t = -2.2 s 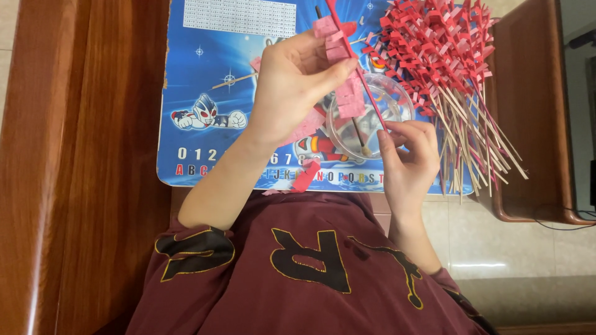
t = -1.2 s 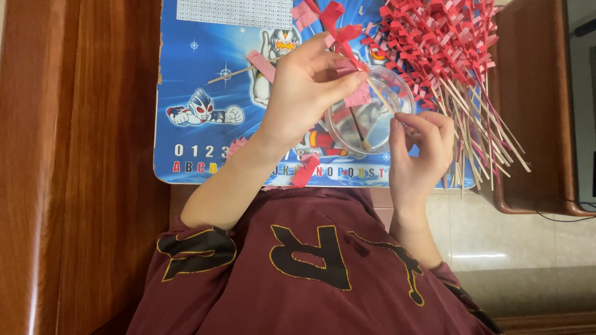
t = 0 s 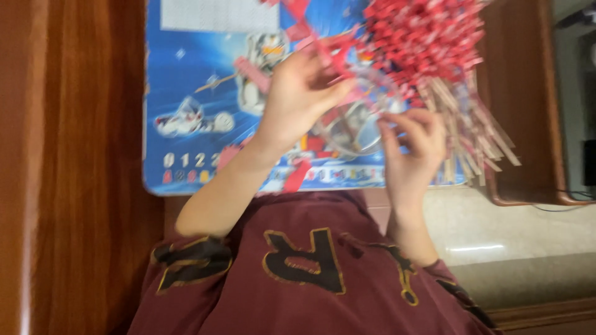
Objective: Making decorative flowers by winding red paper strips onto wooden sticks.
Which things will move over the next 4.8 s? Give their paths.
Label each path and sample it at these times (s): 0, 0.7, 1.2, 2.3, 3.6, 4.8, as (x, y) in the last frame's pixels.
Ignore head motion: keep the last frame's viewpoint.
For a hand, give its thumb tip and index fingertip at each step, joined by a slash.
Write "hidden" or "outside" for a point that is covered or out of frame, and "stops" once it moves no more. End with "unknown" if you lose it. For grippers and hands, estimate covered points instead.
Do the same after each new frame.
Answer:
wooden stick wound with red fringed paper: (326, 56) (223, 60) (250, 44) (318, 52) (346, 48) (325, 29)
left hand: (351, 84)/(347, 43) (247, 68)/(225, 17) (275, 56)/(265, 40) (339, 74)/(314, 11) (337, 79)/(329, 35) (357, 98)/(354, 87)
right hand: (379, 123)/(383, 116) (357, 130)/(357, 130) (379, 135)/(369, 127) (386, 109)/(391, 92) (373, 104)/(380, 100) (350, 114)/(364, 114)

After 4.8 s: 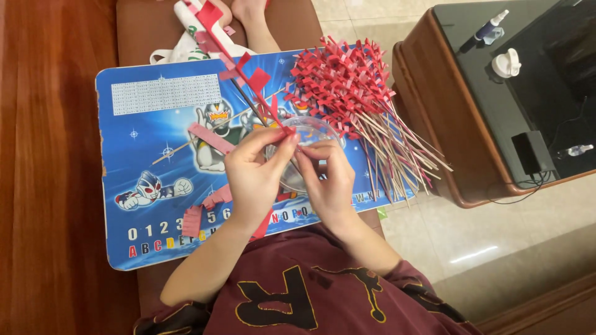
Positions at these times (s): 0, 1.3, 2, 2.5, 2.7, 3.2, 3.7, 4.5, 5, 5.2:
wooden stick wound with red fringed paper: (256, 93) (298, 103) (290, 101) (286, 101) (282, 101) (372, 84) (396, 76) (393, 112) stops
left hand: (295, 141)/(291, 133) (293, 136)/(291, 121) (291, 135)/(287, 120) (290, 135)/(285, 122) (288, 132)/(282, 121) (284, 138)/(277, 120) (274, 135)/(274, 120) (287, 157)/(292, 141) (409, 284)/(428, 271) (404, 259)/(421, 245)
right hand: (297, 154)/(307, 152) (296, 167)/(303, 162) (303, 163)/(301, 158) (301, 164)/(300, 159) (303, 161)/(299, 158) (380, 119)/(382, 119) (427, 126)/(428, 121) (413, 128)/(416, 127) (225, 240)/(212, 240) (225, 240)/(212, 232)

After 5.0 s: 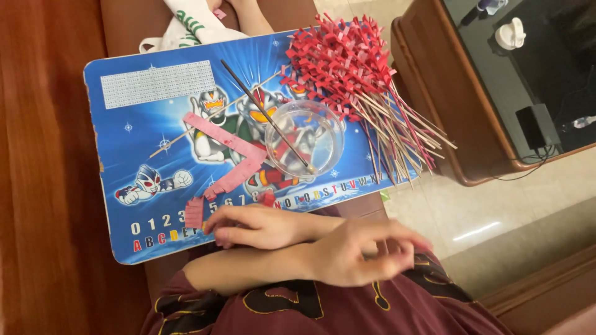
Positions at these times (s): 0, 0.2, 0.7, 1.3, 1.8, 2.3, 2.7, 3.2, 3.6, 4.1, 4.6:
thin wooden stick: (220, 113) (220, 113) (220, 113) (220, 113) (220, 113) (216, 107) (194, 97) (230, 119) (405, 161) (388, 128) (411, 140)
red fringed paper strip: (223, 136) (223, 136) (223, 136) (223, 136) (223, 136) (223, 136) (223, 136) (223, 136) (223, 136) (203, 142) (228, 150)
left hand: (405, 266)/(424, 253) (399, 242)/(416, 227) (396, 238)/(413, 223) (394, 239)/(409, 226) (399, 245)/(416, 228) (174, 136)/(171, 136) (148, 135)/(142, 138) (147, 154)/(142, 151) (258, 183)/(254, 175) (234, 160)/(235, 146) (228, 150)/(234, 140)
right hand: (219, 231)/(206, 232) (219, 231)/(206, 224) (223, 234)/(208, 213) (227, 236)/(209, 214) (254, 209)/(239, 195) (372, 130)/(363, 129) (371, 130)/(361, 128) (361, 138)/(351, 137) (368, 166)/(362, 157) (400, 119)/(393, 123) (367, 134)/(360, 131)

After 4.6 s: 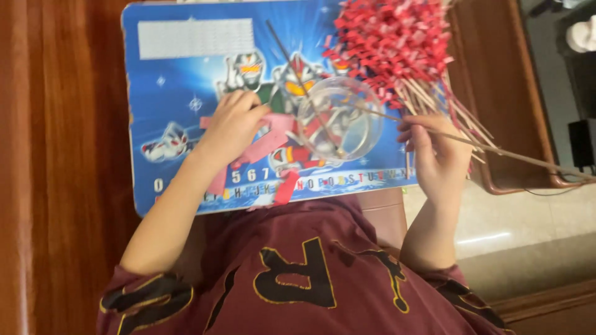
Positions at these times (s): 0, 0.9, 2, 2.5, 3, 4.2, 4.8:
thin wooden stick: (466, 140) (481, 161) (325, 72) (283, 73) (272, 89) (308, 77) (308, 91)
red fringed paper strip: (261, 121) (238, 108) (210, 93) (147, 89) (140, 115) (200, 105) (210, 119)
red fringed paper strip: hidden hidden (251, 102) (231, 112) (261, 115) (277, 116) (284, 160)
left hand: (261, 121)/(268, 112) (254, 96)/(236, 89) (187, 63)/(231, 53) (103, 65)/(141, 58) (127, 68)/(127, 77) (189, 93)/(199, 86) (201, 106)/(209, 103)
right hand: (415, 126)/(407, 122) (424, 140)/(418, 128) (276, 126)/(276, 99) (256, 121)/(252, 114) (269, 128)/(255, 105) (296, 96)/(288, 82) (323, 111)/(309, 88)

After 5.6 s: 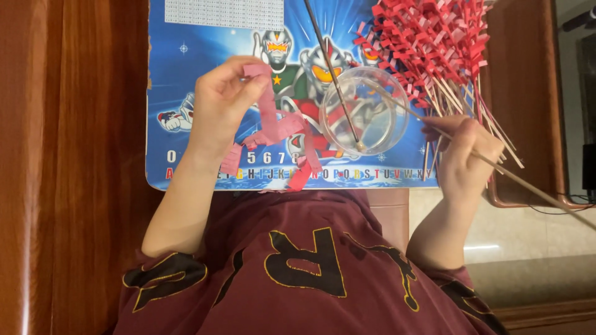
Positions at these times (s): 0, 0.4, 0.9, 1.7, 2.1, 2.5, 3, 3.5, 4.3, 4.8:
thin wooden stick: (475, 154) (455, 69) (437, 87) (391, 77) (385, 87) (396, 88) (395, 88) (398, 89) (374, 111) (366, 112)
red fringed paper strip: (266, 100) (266, 101) (321, 47) (357, 29) (355, 50) (359, 61) (359, 65) (364, 69) (348, 68) (362, 40)
left hand: (264, 80)/(268, 71) (265, 77)/(269, 69) (319, 4)/outside outside (390, 5)/(381, 3) (388, 6)/outside (382, 3)/(390, 2) (383, 7)/(397, 2) (368, 24)/(360, 6) (349, 11)/(336, 6)
right hand: (472, 117)/(428, 124) (465, 145)/(457, 121) (433, 116)/(438, 92) (397, 135)/(397, 114) (385, 136)/(392, 114) (392, 135)/(400, 116) (395, 134)/(390, 117) (389, 133)/(390, 118) (380, 144)/(382, 129) (373, 145)/(377, 130)

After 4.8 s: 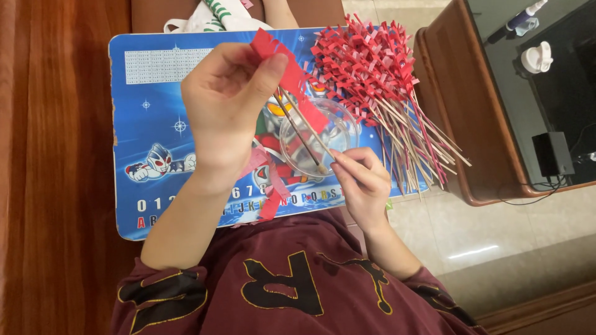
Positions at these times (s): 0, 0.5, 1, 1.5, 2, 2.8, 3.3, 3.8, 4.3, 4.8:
thin wooden stick: (317, 137) (314, 143) (317, 145) (314, 129) (317, 128) (314, 125) (304, 129) (307, 142) (306, 143) (314, 128)
red fringed paper strip: (294, 82) (297, 87) (304, 101) (276, 109) (271, 107) (270, 108) (274, 81) (286, 90) (280, 99) (281, 87)
left hand: (278, 63)/(269, 60) (271, 72)/(267, 59) (280, 76)/(272, 55) (203, 51)/(266, 64) (221, 47)/(284, 44) (258, 61)/(268, 35) (257, 59)/(226, 43) (281, 92)/(277, 81) (276, 104)/(277, 90) (290, 97)/(289, 84)
right hand: (335, 165)/(333, 151) (331, 172)/(322, 156) (331, 171)/(326, 153) (332, 167)/(331, 148) (337, 168)/(331, 153) (335, 166)/(334, 149) (331, 171)/(329, 155) (329, 182)/(327, 161) (322, 179)/(318, 166) (330, 166)/(332, 144)

